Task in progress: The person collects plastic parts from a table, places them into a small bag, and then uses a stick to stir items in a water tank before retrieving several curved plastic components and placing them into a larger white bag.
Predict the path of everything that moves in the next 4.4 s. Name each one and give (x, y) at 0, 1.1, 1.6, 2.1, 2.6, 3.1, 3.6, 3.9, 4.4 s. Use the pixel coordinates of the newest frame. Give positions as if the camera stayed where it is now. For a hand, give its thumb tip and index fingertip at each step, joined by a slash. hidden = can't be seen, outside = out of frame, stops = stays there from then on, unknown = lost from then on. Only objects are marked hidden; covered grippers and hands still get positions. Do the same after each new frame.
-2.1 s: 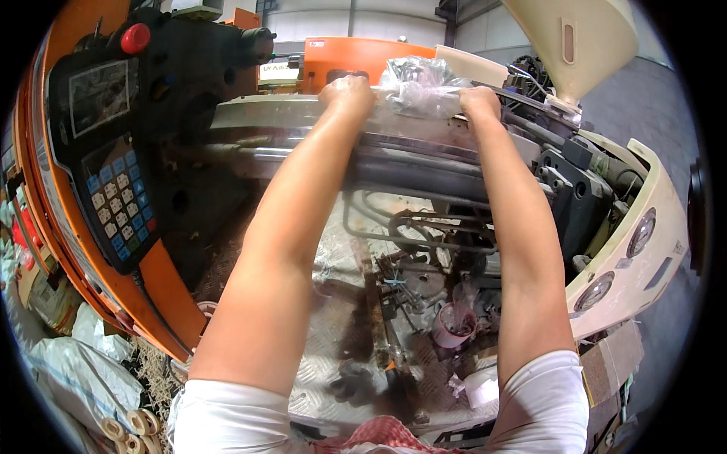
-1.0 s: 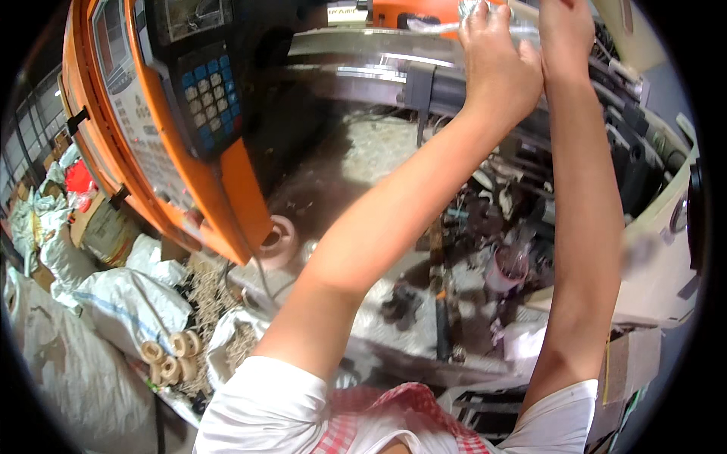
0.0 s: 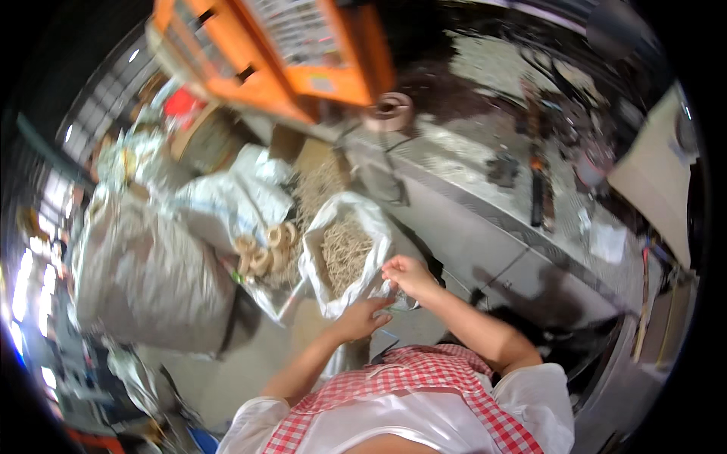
left hand: (388, 318)/(390, 301) (328, 444)/(327, 444) outside (270, 445)/(272, 445) (226, 434)/(230, 435) (205, 434)/(210, 436) (185, 430)/(189, 431) (199, 438)/(199, 438) (186, 450)/(186, 449)
right hand: (385, 271)/(383, 270) (315, 389)/(313, 383) (275, 396)/(275, 391) (241, 393)/(244, 388) (195, 375)/(196, 372) (170, 371)/(172, 368) (163, 381)/(164, 380) (161, 397)/(162, 396) (173, 419)/(174, 418)

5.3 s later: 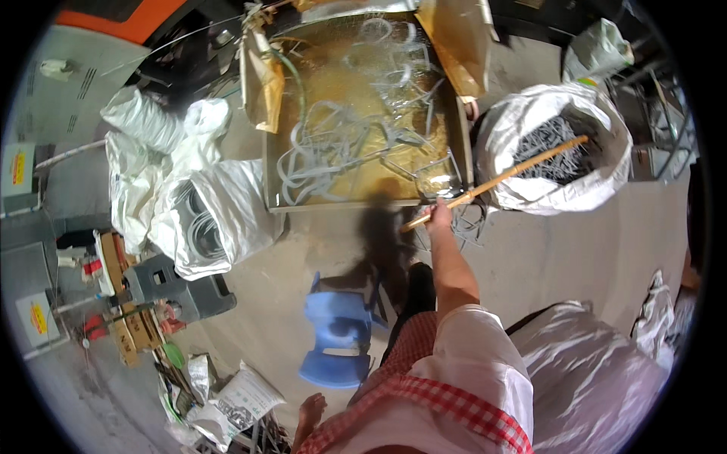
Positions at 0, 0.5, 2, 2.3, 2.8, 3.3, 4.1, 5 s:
long bamboo stick: (496, 182) (424, 321) (422, 198) (346, 158) (430, 110) (405, 126) (372, 104) (448, 165)
left hand: (321, 399)/(321, 394) (313, 368)/(312, 369) (314, 360)/(317, 360) (309, 355)/(313, 355) (326, 373)/(328, 370) (326, 362)/(327, 360) (320, 355)/(321, 354) (335, 347)/(335, 346)
right hand: (438, 197)/(435, 202) (305, 325)/(288, 330) (430, 235)/(430, 238) (379, 202)/(376, 192) (424, 131)/(425, 124) (431, 162)/(425, 149) (393, 142)/(392, 125) (483, 196)/(478, 193)

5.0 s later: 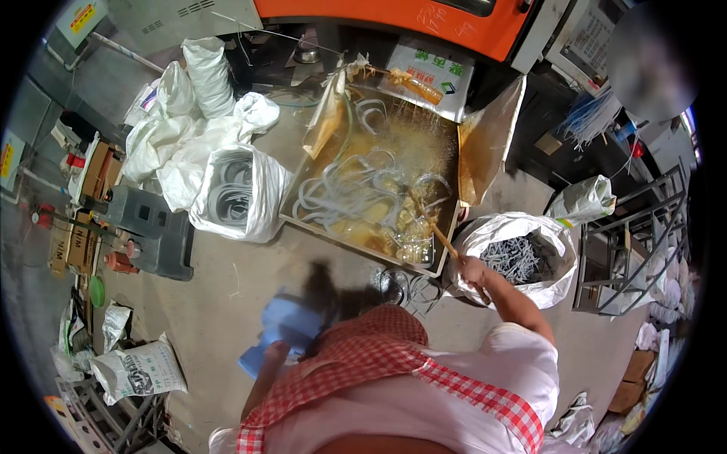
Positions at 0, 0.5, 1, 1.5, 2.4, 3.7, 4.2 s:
long bamboo stick: (443, 241) (411, 188) (407, 179) (434, 239) (428, 265) (428, 250) (396, 199)
left hand: (288, 341)/(287, 341) (288, 343)/(288, 344) (289, 375)/(288, 374) (292, 333)/(292, 328) (291, 341)/(292, 341) (293, 340)/(293, 344) (286, 354)/(288, 357)
right hand: (459, 267)/(456, 265) (417, 220)/(423, 207) (426, 207)/(426, 206) (461, 262)/(458, 266) (447, 319)/(446, 322) (444, 331)/(444, 332) (414, 237)/(415, 231)

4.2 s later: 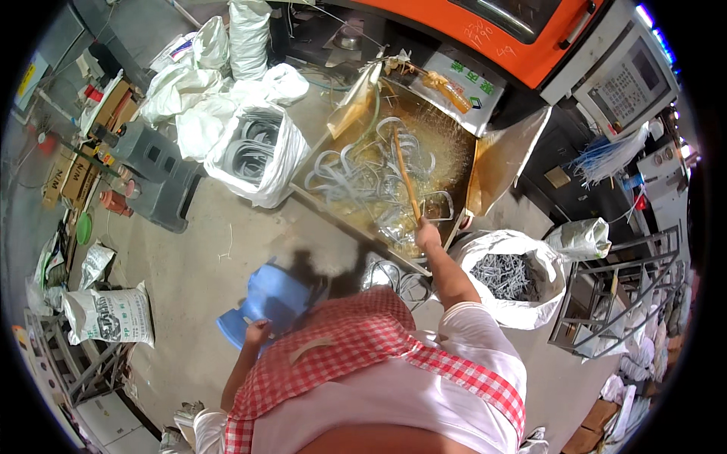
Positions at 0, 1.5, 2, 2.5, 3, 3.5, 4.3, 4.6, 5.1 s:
long bamboo stick: (408, 187) (437, 243) (422, 219) (424, 229) (426, 220) (410, 228) (432, 340) (448, 367) (492, 324)
left hand: (269, 324)/(270, 327) (281, 303)/(279, 305) (274, 313)/(272, 315) (280, 309)/(280, 309) (288, 305)/(287, 304) (275, 312)/(273, 311) (296, 325)/(293, 323) (295, 325)/(295, 322) (300, 308)/(296, 308)
right hand: (419, 226)/(420, 221) (442, 310)/(443, 302) (436, 259)/(438, 253) (443, 264)/(443, 258) (438, 291)/(443, 276) (404, 303)/(407, 300) (371, 440)/(372, 441) (369, 442)/(365, 444) (461, 343)/(462, 344)

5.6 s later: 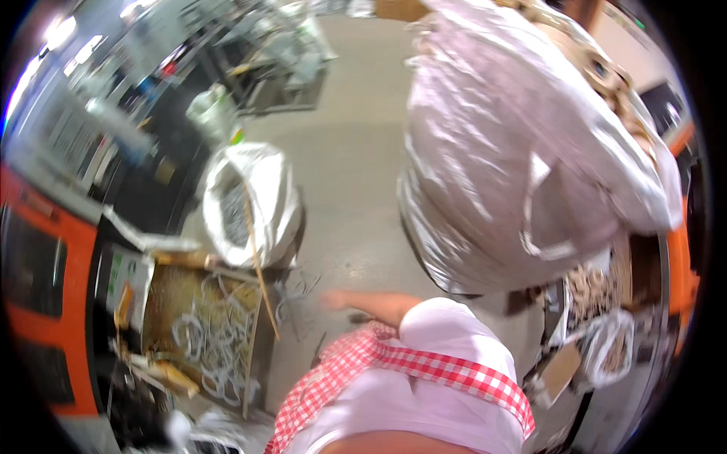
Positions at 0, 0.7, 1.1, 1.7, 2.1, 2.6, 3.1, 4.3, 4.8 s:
white woven sack of curved gray handles: (216, 437) (216, 437) (216, 437) (216, 437) (216, 437) (216, 437) (216, 437) (239, 451) (228, 451)
left hand: (308, 384)/(308, 386) (388, 284)/(385, 281) (423, 296)/(418, 289) (406, 312)/(402, 305) (362, 365)/(359, 361) (325, 390)/(323, 390) (307, 396)/(312, 399) outside outside
right hand: (322, 308)/(318, 301) (458, 357)/(458, 358) (487, 329)/(485, 330) (479, 350)/(477, 353) (462, 303)/(461, 305) (368, 298)/(366, 297) (305, 325)/(305, 322) (220, 439)/(226, 431) (216, 439)/(222, 435)

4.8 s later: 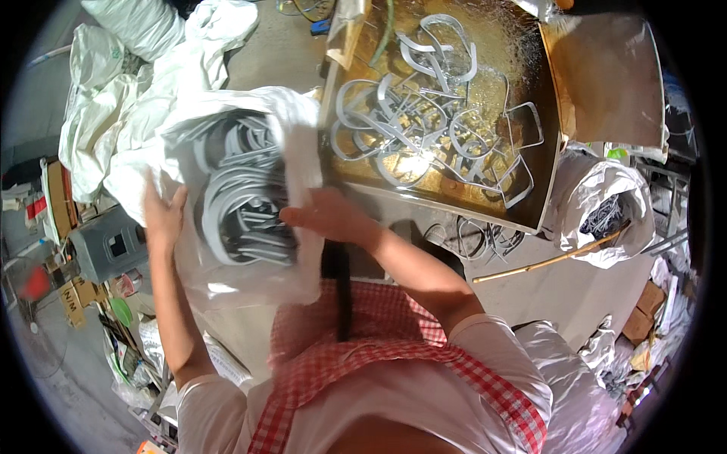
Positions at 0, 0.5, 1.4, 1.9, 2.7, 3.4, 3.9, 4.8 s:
bunch of curved gray plastic handles: (389, 123) (389, 123) (377, 119) (418, 146) (433, 171) (436, 171) (430, 161) (437, 182)
left hand: (176, 186)/(155, 178) (406, 184)/(406, 172) (420, 170)/(422, 160) (405, 135)/(390, 128) (430, 145)/(440, 144) (440, 197)/(435, 175) (429, 179)/(433, 159) (397, 225)/(419, 200)
right hand: (293, 209)/(304, 209) (379, 179)/(377, 175) (378, 131)/(379, 117) (436, 170)/(443, 153) (433, 193)/(442, 172) (461, 183)/(454, 176) (469, 164)/(468, 162) (477, 152)/(449, 145)

